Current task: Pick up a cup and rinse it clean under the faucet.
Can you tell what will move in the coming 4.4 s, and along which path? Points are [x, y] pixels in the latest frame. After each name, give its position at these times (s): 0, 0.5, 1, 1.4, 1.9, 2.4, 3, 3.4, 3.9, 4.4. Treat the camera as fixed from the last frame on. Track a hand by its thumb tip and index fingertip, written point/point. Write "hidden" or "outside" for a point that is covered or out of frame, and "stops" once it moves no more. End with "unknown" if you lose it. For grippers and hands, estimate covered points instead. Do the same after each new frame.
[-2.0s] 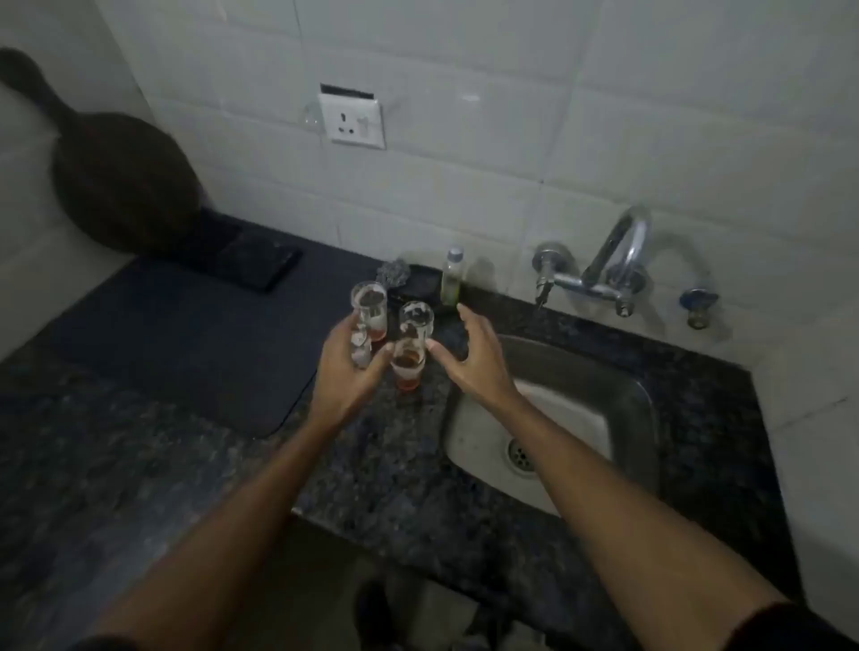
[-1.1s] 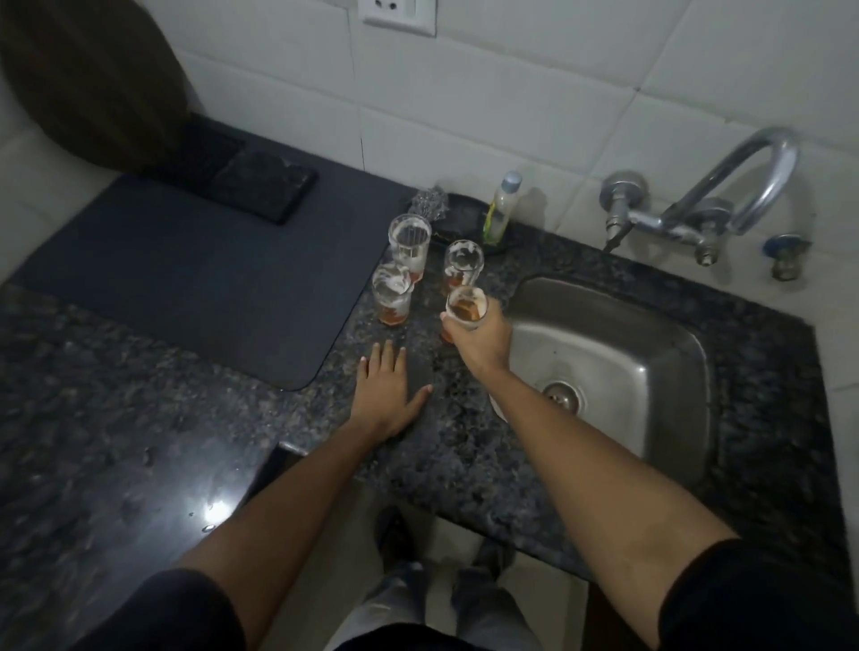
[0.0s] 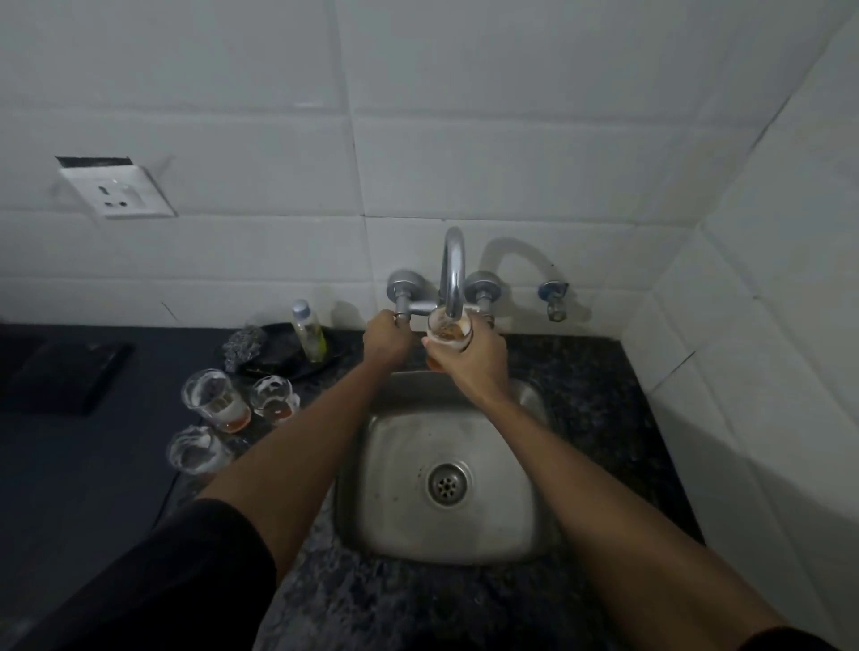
clear glass cup: [447, 334] [443, 337] [441, 351] [439, 343] [441, 343] [429, 342] [433, 338] [433, 335] [436, 344] [432, 343]
left hand: [403, 317]/[400, 334] [400, 322]/[401, 336] [443, 337]/[454, 354] [431, 334]/[439, 341] [430, 319]/[450, 330] [421, 323]/[431, 329] [429, 319]/[440, 324] [431, 313]/[442, 320] [436, 323]/[449, 332] [427, 328]/[439, 332]
right hand: [424, 339]/[450, 327] [423, 343]/[446, 330] [422, 364]/[443, 339] [439, 368]/[436, 350] [431, 371]/[427, 359] [432, 365]/[432, 363] [439, 355]/[431, 348] [432, 349]/[420, 332] [433, 366]/[423, 353] [432, 350]/[426, 359]

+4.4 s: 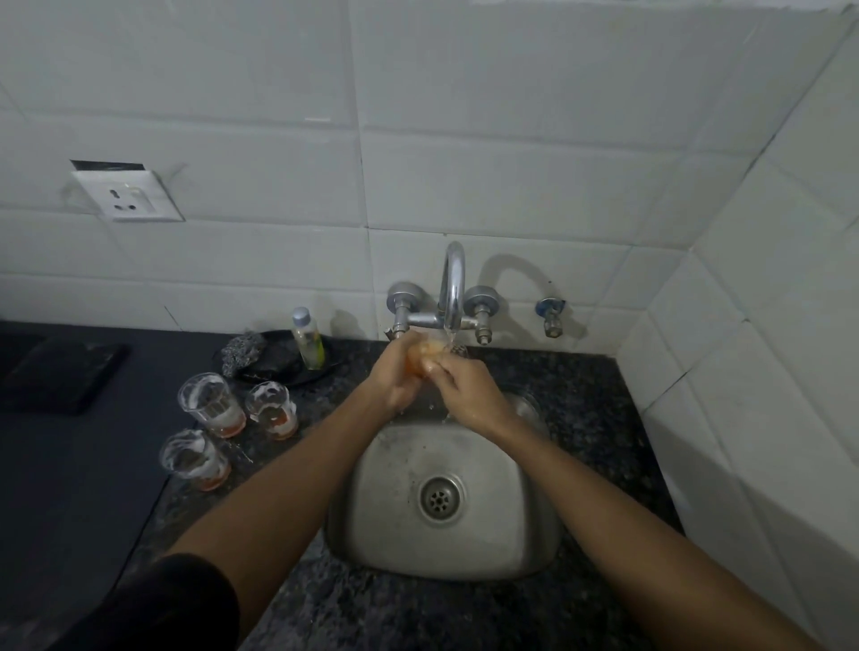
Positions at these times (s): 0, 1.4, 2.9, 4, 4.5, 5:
clear glass cup: [431, 353] [427, 357] [439, 364] [436, 371] [438, 364] [440, 371]
left hand: [426, 339]/[438, 343] [427, 324]/[406, 320] [431, 343]/[449, 356] [438, 335]/[458, 350] [434, 337]/[453, 345] [443, 333]/[458, 346]
right hand: [430, 361]/[424, 369] [460, 377]/[455, 364] [456, 348]/[446, 338] [444, 360]/[436, 344] [461, 352]/[452, 335] [444, 367]/[441, 348]

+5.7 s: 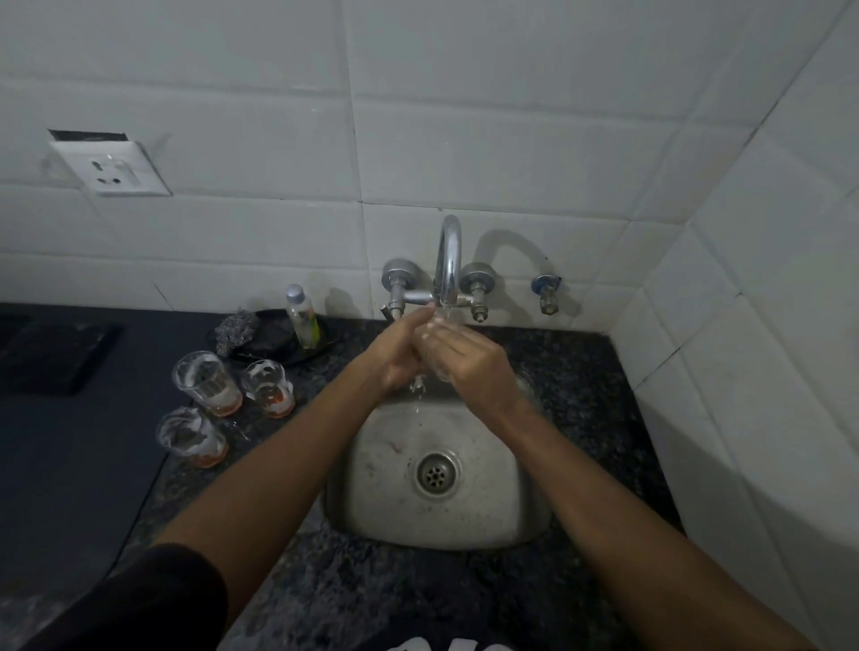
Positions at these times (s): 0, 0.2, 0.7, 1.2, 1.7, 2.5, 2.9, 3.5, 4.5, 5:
clear glass cup: [432, 345] [427, 343] [434, 347] [458, 339] [455, 353] [461, 357] [460, 358] [458, 358] [447, 360] [430, 350]
left hand: [438, 308]/[450, 327] [421, 311]/[440, 324] [430, 309]/[439, 315] [438, 310]/[447, 300] [436, 364]/[447, 318] [431, 362]/[443, 323] [431, 358]/[438, 321] [434, 359]/[446, 324] [449, 379]/[458, 345] [426, 337]/[449, 343]
right hand: [433, 349]/[428, 330] [434, 344]/[429, 323] [439, 352]/[433, 327] [439, 351]/[448, 342] [439, 372]/[460, 331] [435, 371]/[459, 339] [438, 367]/[458, 340] [436, 362]/[458, 341] [447, 383]/[450, 336] [448, 374]/[440, 342]

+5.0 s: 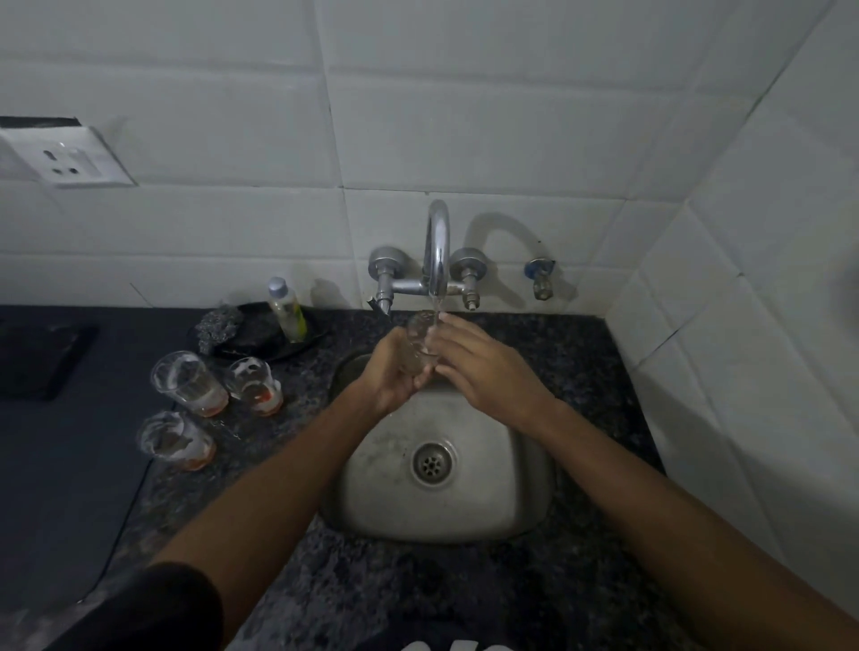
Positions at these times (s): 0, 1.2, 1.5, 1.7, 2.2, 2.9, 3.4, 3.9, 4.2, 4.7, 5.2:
clear glass cup: [421, 344] [437, 340] [438, 341] [439, 355] [427, 342] [425, 343] [423, 349] [430, 343] [428, 352] [431, 357] [430, 378]
left hand: [416, 329]/[441, 335] [437, 335]/[450, 334] [440, 334]/[457, 331] [442, 334]/[464, 338] [430, 323]/[446, 325] [427, 324]/[450, 327] [429, 323]/[449, 328] [429, 333]/[449, 335] [432, 329]/[453, 339] [430, 322]/[428, 328] [429, 333]/[440, 335]
right hand: [440, 368]/[431, 335] [432, 366]/[434, 346] [448, 365]/[446, 352] [459, 363]/[451, 364] [450, 361]/[442, 352] [439, 366]/[428, 350] [437, 352]/[428, 351] [425, 371]/[434, 366] [441, 361]/[423, 366] [416, 373]/[437, 347] [416, 391]/[428, 360]

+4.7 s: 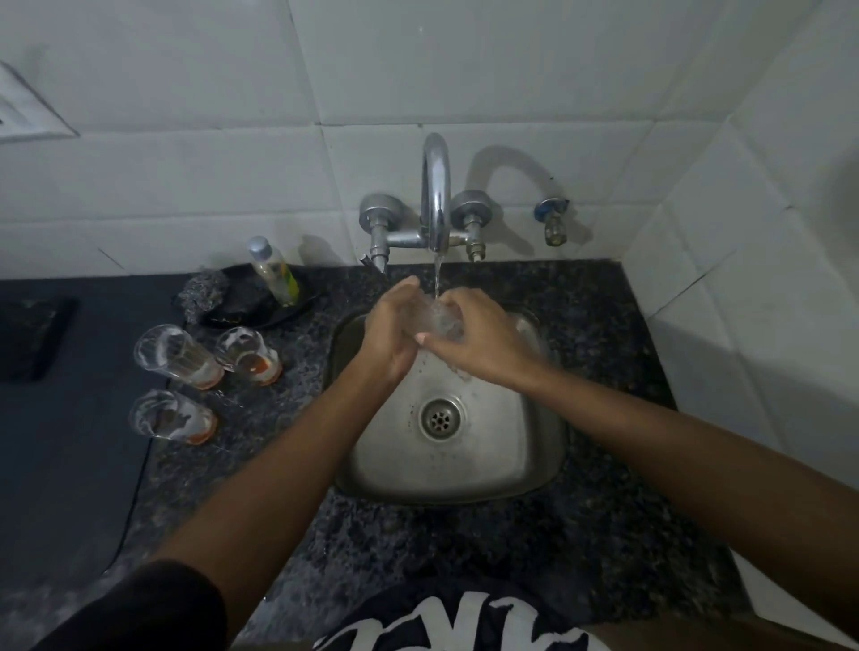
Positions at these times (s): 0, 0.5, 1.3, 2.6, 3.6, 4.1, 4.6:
clear glass cup: [432, 319] [432, 342] [433, 316] [429, 321] [406, 337] [325, 321] [5, 290]
left hand: [430, 281]/[428, 287] [429, 293]/[441, 295] [377, 262]/[380, 263] [382, 324]/[372, 285] [360, 343]/[341, 298] [263, 340]/[252, 312] [14, 376]/outside
right hand: [417, 339]/[439, 308] [418, 358]/[430, 323] [412, 342]/[424, 302] [404, 348]/[423, 307] [381, 363]/[402, 322] [294, 343]/[323, 303] outside

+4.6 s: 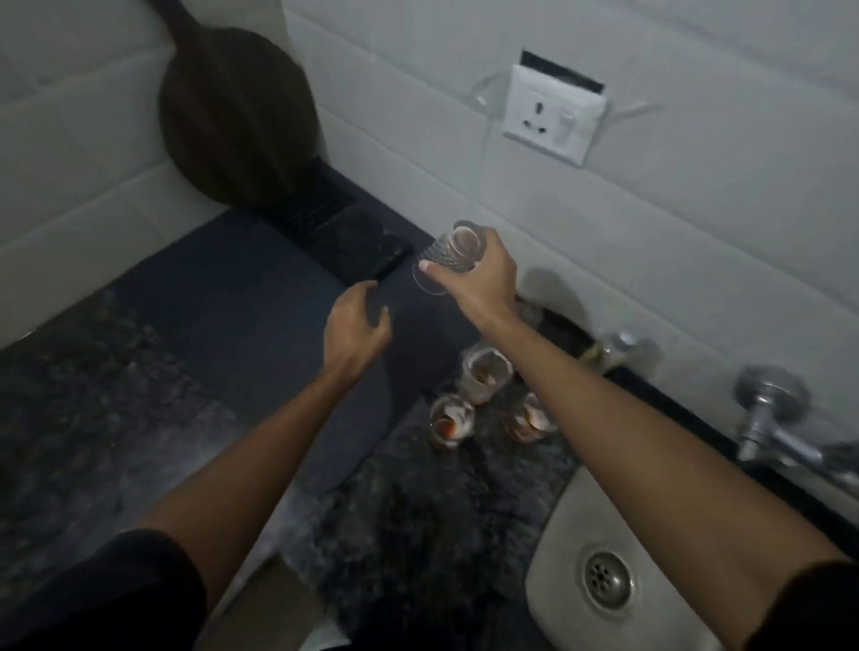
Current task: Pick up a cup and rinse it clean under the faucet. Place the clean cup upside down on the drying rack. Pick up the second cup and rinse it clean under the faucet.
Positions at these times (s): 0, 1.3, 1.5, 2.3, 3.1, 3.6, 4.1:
clear glass cup: [450, 258] [368, 212] stops
clear glass cup: [451, 421] [451, 421] [451, 421] [452, 422] [634, 555] [851, 597] outside
metal faucet lever handle: [746, 458] [746, 458] [746, 458] [746, 458] [746, 458] [746, 458] [770, 463]
left hand: [385, 308]/[371, 284] [330, 276]/[308, 259] [330, 283]/[309, 266] [411, 461]/[396, 420] [554, 529]/[549, 480] [818, 548]/[777, 474] [781, 472]/[738, 466]
right hand: [422, 265]/[458, 243] [365, 227]/[390, 194] [407, 247]/[423, 224] [427, 440]/[471, 402] [612, 580]/[662, 567] [838, 608]/outside outside

